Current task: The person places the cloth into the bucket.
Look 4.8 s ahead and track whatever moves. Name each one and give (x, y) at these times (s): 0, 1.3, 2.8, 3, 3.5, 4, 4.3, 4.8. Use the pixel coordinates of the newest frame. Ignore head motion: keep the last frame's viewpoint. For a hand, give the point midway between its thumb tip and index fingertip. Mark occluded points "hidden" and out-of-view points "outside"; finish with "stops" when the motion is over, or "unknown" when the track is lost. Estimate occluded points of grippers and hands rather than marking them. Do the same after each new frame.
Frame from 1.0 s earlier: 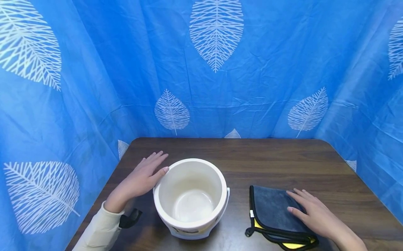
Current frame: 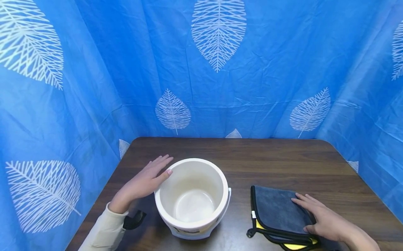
folded gray and yellow cloth: (283, 215) (282, 215) (277, 205) (279, 199) (279, 193) (276, 188) (274, 186) (272, 183)
right hand: (299, 216) (296, 219) (295, 207) (297, 204) (299, 198) (296, 192) (294, 189) (293, 185)

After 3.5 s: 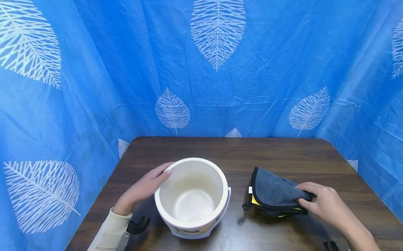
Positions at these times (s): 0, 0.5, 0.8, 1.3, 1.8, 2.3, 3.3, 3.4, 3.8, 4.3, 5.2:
folded gray and yellow cloth: (278, 192) (275, 186) (274, 185) (272, 182) (274, 175) (271, 172) (258, 166) (256, 166) (248, 165) (238, 165) (215, 172)
right hand: (298, 197) (295, 190) (294, 188) (293, 184) (295, 178) (293, 174) (281, 167) (278, 166) (271, 163) (261, 162) (238, 165)

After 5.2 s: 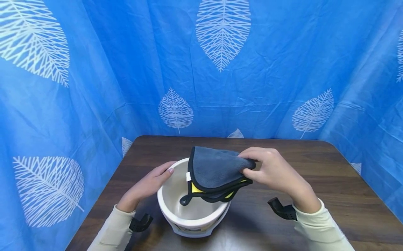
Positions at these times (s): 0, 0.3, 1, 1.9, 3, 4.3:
folded gray and yellow cloth: (218, 172) (210, 176) (202, 182) (197, 187) (192, 201) (192, 201)
right hand: (242, 165) (233, 168) (221, 170) (212, 175) (208, 179) (221, 170)

